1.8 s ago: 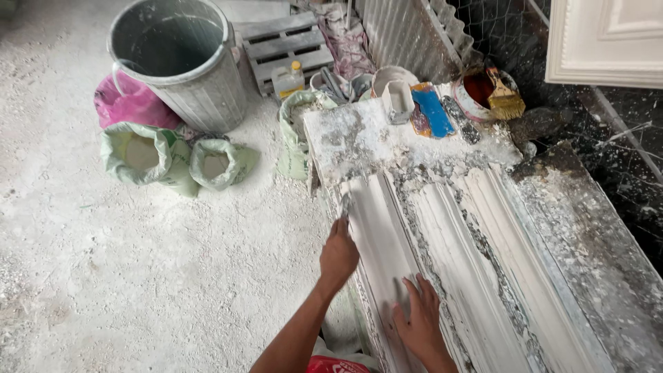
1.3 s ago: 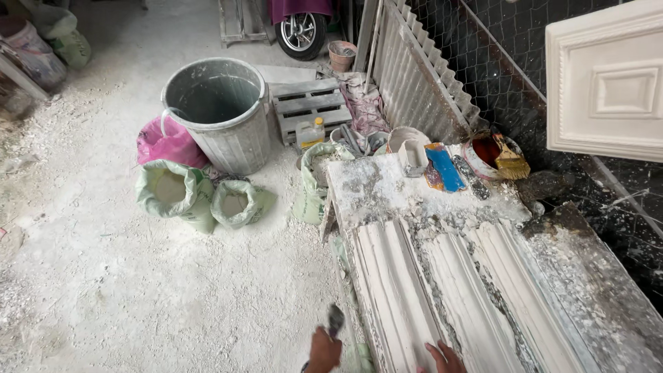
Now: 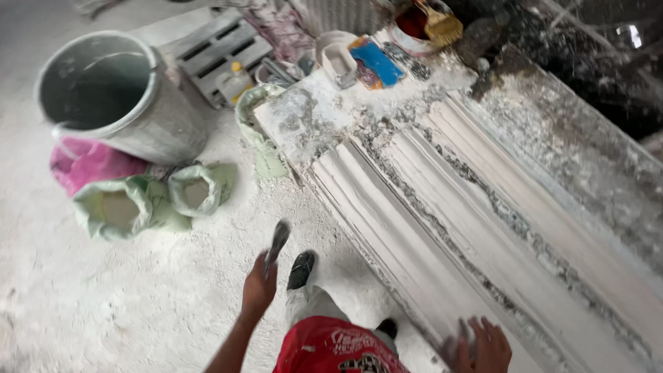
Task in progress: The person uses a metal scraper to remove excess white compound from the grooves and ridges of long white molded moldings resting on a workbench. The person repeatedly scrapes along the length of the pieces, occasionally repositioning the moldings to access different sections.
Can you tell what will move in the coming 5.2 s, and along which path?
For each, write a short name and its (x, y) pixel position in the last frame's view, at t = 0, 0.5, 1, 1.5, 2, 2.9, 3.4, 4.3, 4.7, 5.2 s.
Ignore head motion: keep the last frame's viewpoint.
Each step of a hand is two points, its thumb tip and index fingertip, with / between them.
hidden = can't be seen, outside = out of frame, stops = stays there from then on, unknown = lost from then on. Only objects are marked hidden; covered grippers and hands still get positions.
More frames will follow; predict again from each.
metal scraper with purple handle: (275, 249) (333, 207) (335, 203) (339, 209) (359, 239) (420, 316) outside outside outside outside
left hand: (275, 265)/(268, 253) (310, 206)/(322, 209) (311, 197)/(323, 201) (319, 205)/(330, 210) (339, 233)/(354, 238) (393, 307)/(409, 315) outside outside outside outside
right hand: (458, 334)/(470, 316) (398, 348)/(419, 338) outside (404, 348)/(440, 367) (411, 349)/(438, 365) outside outside outside outside outside

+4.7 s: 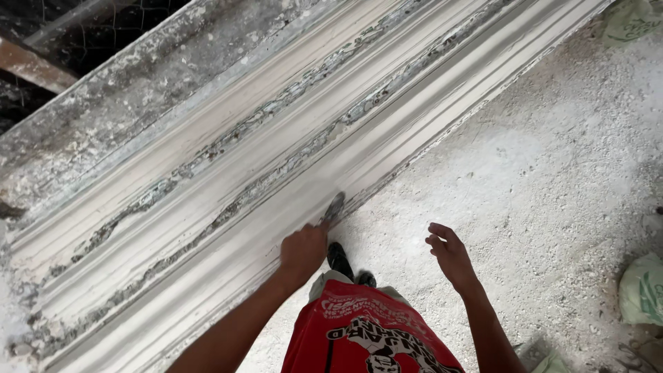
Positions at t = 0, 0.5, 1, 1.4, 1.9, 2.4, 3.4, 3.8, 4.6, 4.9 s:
metal scraper with purple handle: (330, 214) (385, 177) (385, 176) (427, 133) (426, 129) (460, 101) (546, 47) (575, 23) outside outside
left hand: (324, 233)/(330, 221) (378, 198)/(381, 192) (376, 195)/(379, 188) (418, 153)/(417, 150) (422, 146)/(418, 140) (457, 118)/(453, 112) (546, 61)/(540, 61) (570, 41)/(567, 37) (599, 14)/(595, 10) (605, 9)/(601, 4)
right hand: (434, 239)/(434, 229) (433, 240)/(433, 230) (446, 234)/(443, 227) (497, 186)/(490, 179) (519, 167)/(510, 163) (548, 174)/(539, 168) (633, 116)/(621, 115) (608, 77)/(596, 79) (645, 0)/(629, 3) outside/(640, 3)

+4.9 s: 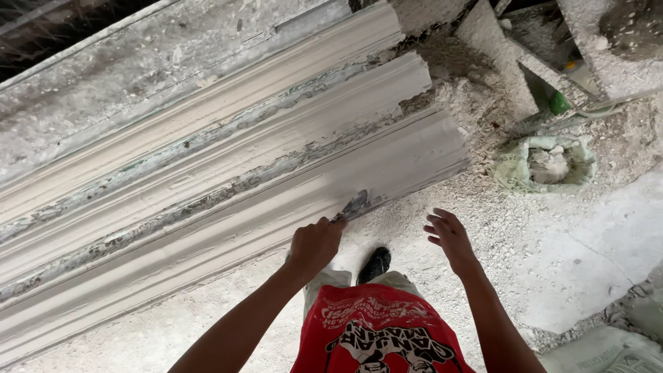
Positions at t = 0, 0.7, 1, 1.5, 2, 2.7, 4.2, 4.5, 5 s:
metal scraper with purple handle: (350, 209) (436, 173) (449, 196) (316, 246) (312, 272) (175, 370) outside outside outside
left hand: (339, 230)/(346, 218) (430, 195)/(424, 194) (441, 214)/(443, 206) (326, 244)/(327, 247) (316, 290)/(316, 286) outside/(179, 368) outside outside outside
right hand: (434, 218)/(432, 209) (457, 236)/(453, 228) (462, 241)/(456, 233) (432, 243)/(428, 236) (401, 233)/(399, 227) (220, 323)/(234, 311) outside outside outside

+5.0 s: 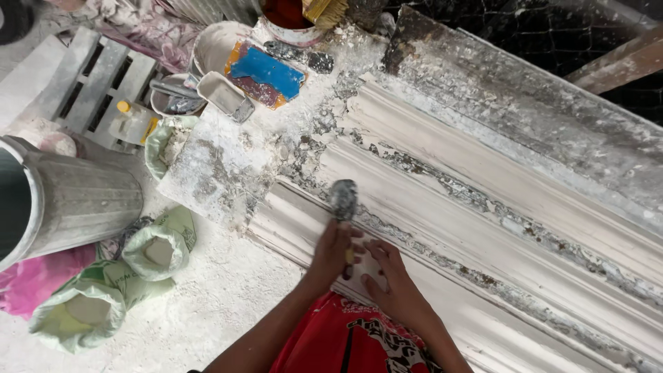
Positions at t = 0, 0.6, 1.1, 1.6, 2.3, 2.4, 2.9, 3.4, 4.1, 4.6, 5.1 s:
metal scraper with purple handle: (344, 218) (304, 186) (280, 160) (312, 182) (322, 188) (326, 186) (331, 177) (326, 176) (335, 168) (332, 173) (339, 166)
left hand: (346, 229)/(351, 221) (307, 201)/(305, 194) (281, 179)/(275, 170) (304, 202)/(303, 192) (310, 212)/(311, 194) (314, 212)/(315, 195) (329, 199)/(329, 202) (314, 198)/(315, 189) (331, 194)/(333, 196) (322, 195)/(322, 184) (338, 189)/(339, 194)
right hand: (366, 279)/(370, 245) (382, 232)/(381, 220) (328, 174)/(336, 166) (351, 168)/(356, 172) (359, 168)/(367, 174) (359, 168)/(366, 174) (354, 165)/(368, 154) (351, 163)/(355, 156) (357, 161)/(364, 154) (364, 157)/(366, 155) (362, 155)/(366, 157)

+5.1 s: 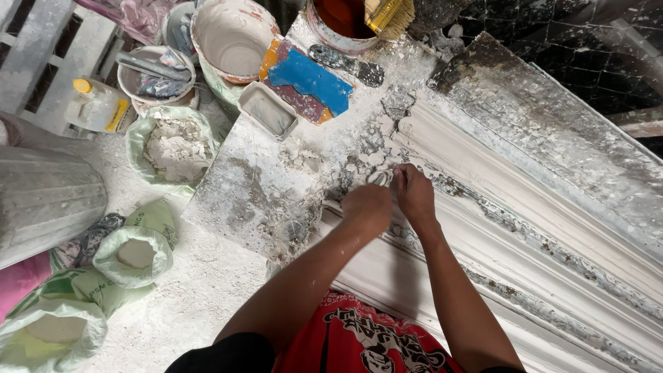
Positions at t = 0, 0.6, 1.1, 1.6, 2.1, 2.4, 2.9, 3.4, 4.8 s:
metal scraper with purple handle: (377, 182) (362, 186) (354, 195) (363, 190) (370, 181) (375, 176) (382, 168) (340, 185) (200, 170)
left hand: (377, 207)/(375, 210) (359, 204)/(357, 202) (352, 214)/(345, 212) (358, 205)/(353, 203) (383, 203)/(376, 205) (392, 178)/(384, 178) (377, 191)/(372, 192) (328, 208)/(335, 189) (209, 177)/(205, 169)
right hand: (396, 169)/(397, 170) (394, 169)/(397, 171) (396, 184)/(395, 184) (403, 194)/(401, 195) (396, 199)/(395, 199) (399, 198)/(399, 195) (400, 196)/(401, 193) (399, 195)/(402, 188) (379, 220)/(381, 203)

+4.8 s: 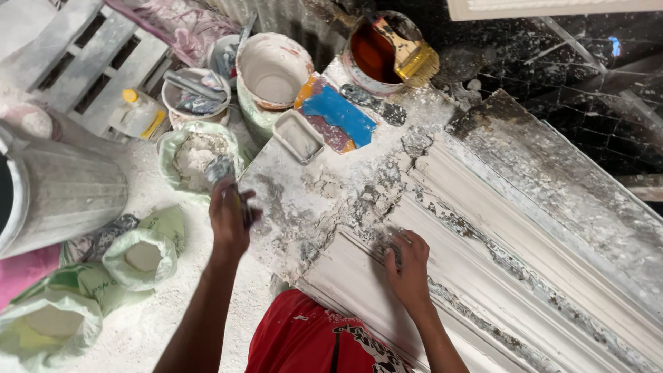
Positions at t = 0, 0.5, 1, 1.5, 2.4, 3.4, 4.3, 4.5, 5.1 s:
metal scraper with purple handle: (228, 184) (332, 229) (360, 211) (380, 225) (277, 206) (409, 252) (469, 272) (472, 274) (426, 239)
left hand: (236, 192)/(232, 183) (332, 251)/(322, 222) (356, 237)/(350, 213) (374, 244)/(372, 239) (283, 232)/(269, 205) (410, 277)/(420, 248) (446, 272)/(450, 259) (448, 271)/(451, 259) (403, 238)/(406, 229)
right hand: (389, 252)/(393, 236) (389, 262)/(394, 248) (398, 263)/(404, 249) (386, 263)/(389, 247) (379, 267)/(377, 255) (402, 285)/(417, 256) (478, 287)/(471, 268) (479, 287)/(467, 263) (441, 253)/(432, 235)

